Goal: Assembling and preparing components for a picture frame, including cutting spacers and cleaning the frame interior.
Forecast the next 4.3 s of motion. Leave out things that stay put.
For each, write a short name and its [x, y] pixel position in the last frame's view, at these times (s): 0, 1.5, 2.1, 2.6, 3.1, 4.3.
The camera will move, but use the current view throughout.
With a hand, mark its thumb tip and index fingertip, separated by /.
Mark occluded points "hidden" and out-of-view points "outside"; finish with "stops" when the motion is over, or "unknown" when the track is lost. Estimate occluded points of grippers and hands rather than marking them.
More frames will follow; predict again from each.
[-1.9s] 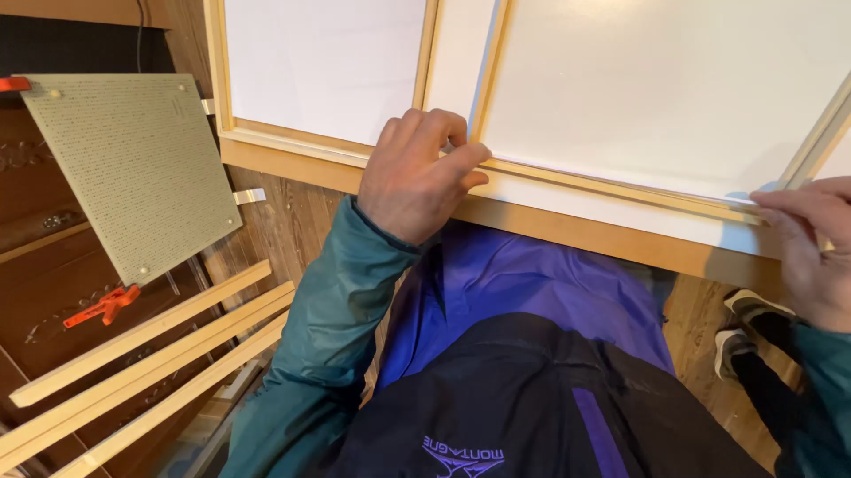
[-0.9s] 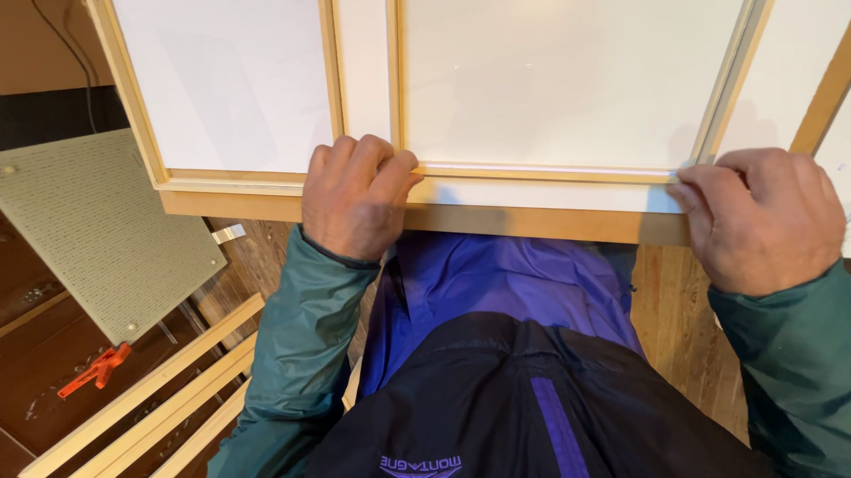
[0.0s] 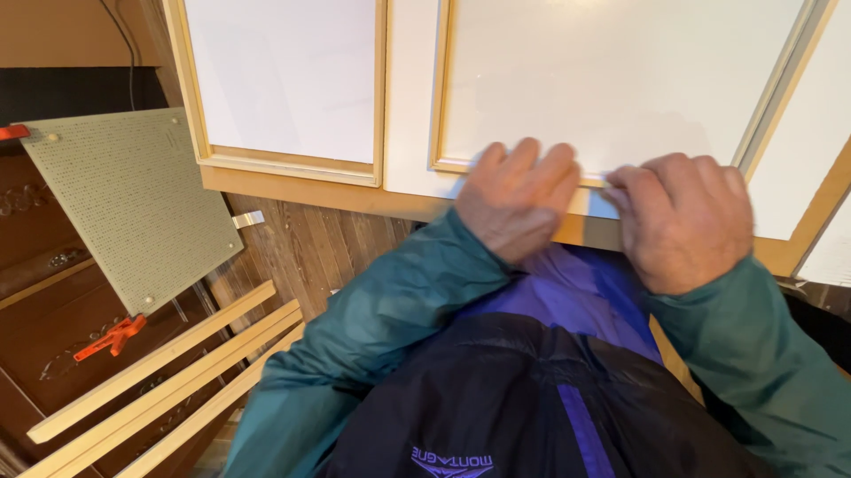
wooden picture frame with clear glass: [618, 64] [615, 62] outside [647, 51] [608, 37] [593, 47]
long white spacer strip: [592, 177] [585, 181] [661, 216] [596, 179] [580, 155] [567, 155]
left hand: [561, 182]/[549, 183] [430, 166]/[420, 114] [459, 214]/[469, 139] [426, 156]/[432, 105] [449, 158]/[432, 108] outside
right hand: [610, 189]/[616, 174] [751, 173]/[771, 140] unknown

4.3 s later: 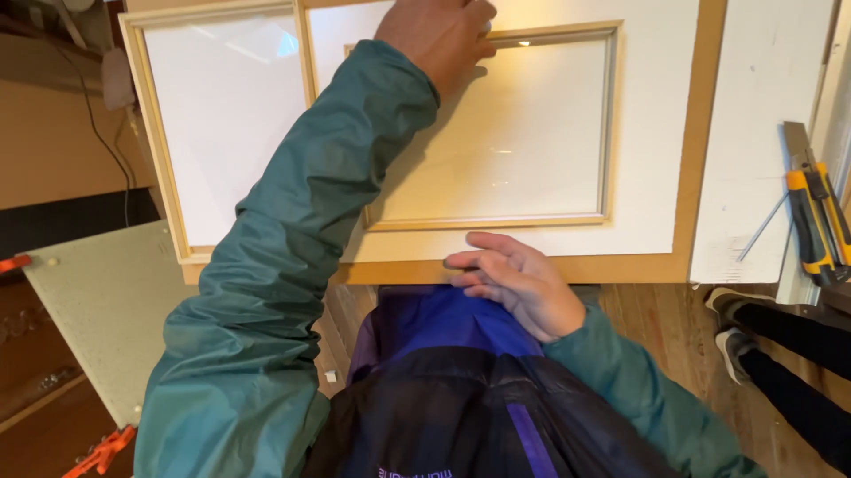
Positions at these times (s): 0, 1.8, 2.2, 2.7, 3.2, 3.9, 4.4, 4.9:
wooden picture frame with clear glass: [489, 135] [515, 136] stops
yellow and black utility knife: [811, 210] [765, 109] [625, 83] [619, 85] [621, 86] [620, 88] [613, 101] [616, 94]
long white spacer strip: [487, 218] [504, 232] stops
left hand: [494, 47]/[485, 23] [480, 42]/[482, 33] [468, 37]/[473, 25] [471, 35]/[476, 19] [472, 35]/[477, 19] [482, 35]/[484, 8] stops
right hand: [493, 256]/[472, 240] [755, 142]/[755, 114] [636, 125]/[645, 92] [627, 126]/[629, 87] [630, 128]/[631, 88] [631, 129]/[631, 89] [625, 137]/[627, 98] [624, 133]/[626, 96]

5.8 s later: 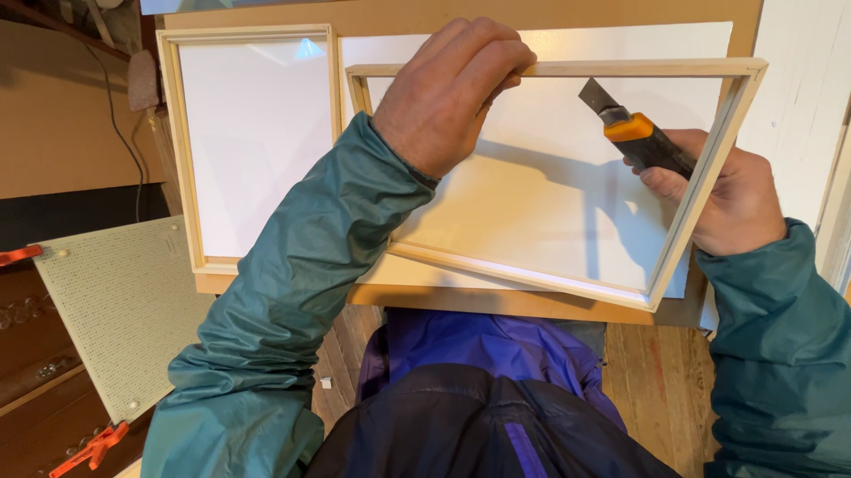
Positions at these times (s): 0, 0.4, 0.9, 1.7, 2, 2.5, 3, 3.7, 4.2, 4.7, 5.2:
wooden picture frame with clear glass: [545, 178] [547, 179] [529, 175] [513, 166] [515, 172] [517, 166] [520, 176] [548, 205] [529, 150] [518, 147] [528, 206]
white backing board: [528, 162] [528, 162] [528, 162] [528, 162] [528, 162] [528, 162] [531, 182] [561, 210] [547, 164] [536, 159] [530, 181]
yellow and black utility knife: [640, 138] [633, 141] [819, 149] [834, 223] stops
long white spacer strip: [523, 271] [523, 271] [514, 267] [502, 249] [505, 254] [507, 250] [515, 260] [569, 280] [616, 152] [605, 146] [613, 207]
left hand: [510, 78]/[523, 54] [510, 80]/[524, 54] [518, 75]/[524, 57] [506, 63]/[494, 49] [485, 63]/[471, 52] [483, 63]/[464, 53] [485, 80]/[466, 68] [482, 113]/[469, 107] [445, 219]/[426, 197] [405, 260]/[424, 211] [449, 354]/[432, 276]
right hand: [645, 179]/[649, 144] [641, 180]/[642, 142] [786, 204]/[792, 193] [546, 331]/[528, 317] [546, 320]/[518, 306] [561, 280]/[542, 270] [544, 344]/[523, 337] [595, 328]/[575, 329] [683, 180]/[704, 150] [617, 248]/[617, 209] [618, 330]/[623, 281]

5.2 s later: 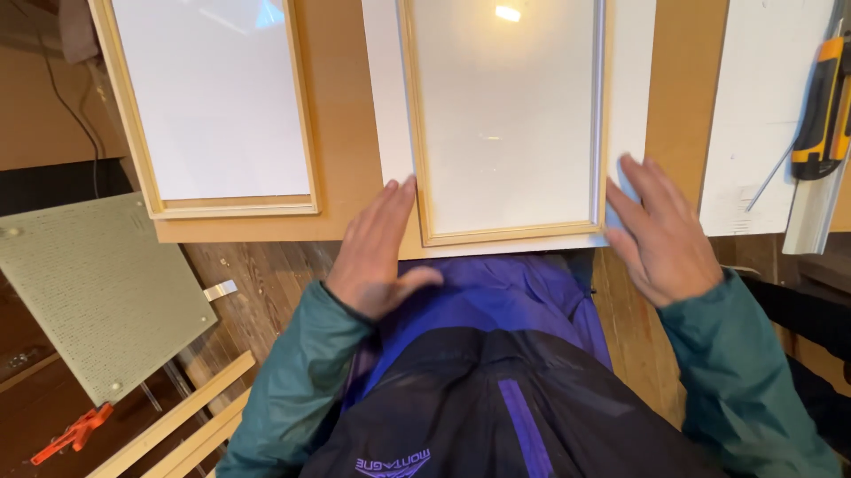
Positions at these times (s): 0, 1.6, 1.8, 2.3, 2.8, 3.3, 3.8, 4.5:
short white spacer strip: hidden hidden [547, 128] [508, 207] [488, 197] [490, 195] [498, 190] [517, 193]
left hand: [432, 271]/[408, 182] [400, 209]/[359, 153] [393, 202]/[369, 156] [417, 215]/[425, 203] [385, 197]/[386, 187] [381, 201]/[384, 190] [393, 199]/[393, 186] [406, 207]/[409, 201]

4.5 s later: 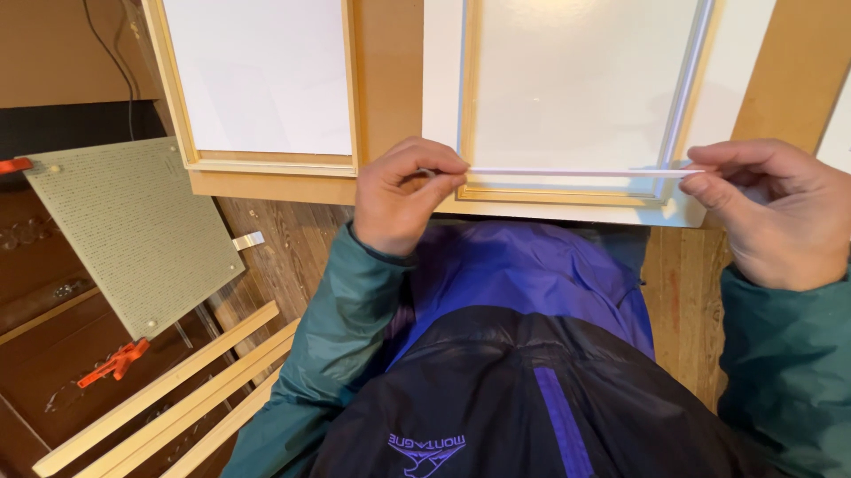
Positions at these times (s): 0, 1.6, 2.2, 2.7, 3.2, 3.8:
yellow and black utility knife: hidden hidden hidden [765, 239] [637, 250] [632, 249]
left hand: [454, 179]/[458, 171] [605, 207]/[611, 176] [652, 199]/[660, 182] [644, 201]/[652, 188] [663, 195]/[670, 177] [662, 194]/[670, 182]
right hand: [693, 174]/[698, 157] [823, 171]/[841, 151] unknown

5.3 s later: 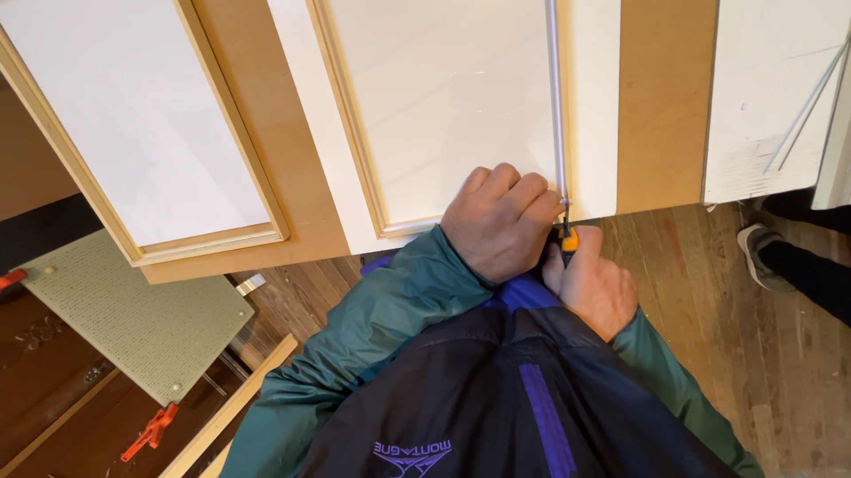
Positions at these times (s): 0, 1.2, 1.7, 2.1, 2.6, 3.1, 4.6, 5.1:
yellow and black utility knife: [568, 242] [712, 224] [709, 238] [700, 237] [695, 238] [700, 237] hidden hidden
short white spacer strip: [472, 215] [650, 197] [663, 203] [662, 203] [662, 202] [661, 198] [503, 238] [487, 210]
left hand: [556, 211]/[554, 197] [731, 198]/[746, 182] [729, 197]/[732, 196] [729, 199]/[735, 196] [728, 201]/[734, 199] [724, 199]/[730, 199] [565, 247]/[576, 227] [377, 261]/[360, 220]
right hand: [551, 256]/[583, 229] [695, 234]/[721, 228] [694, 248]/[721, 240] [686, 249]/[711, 243] [681, 250]/[711, 248] [687, 252]/[713, 244] [604, 230]/[597, 212] [604, 177]/[604, 172]

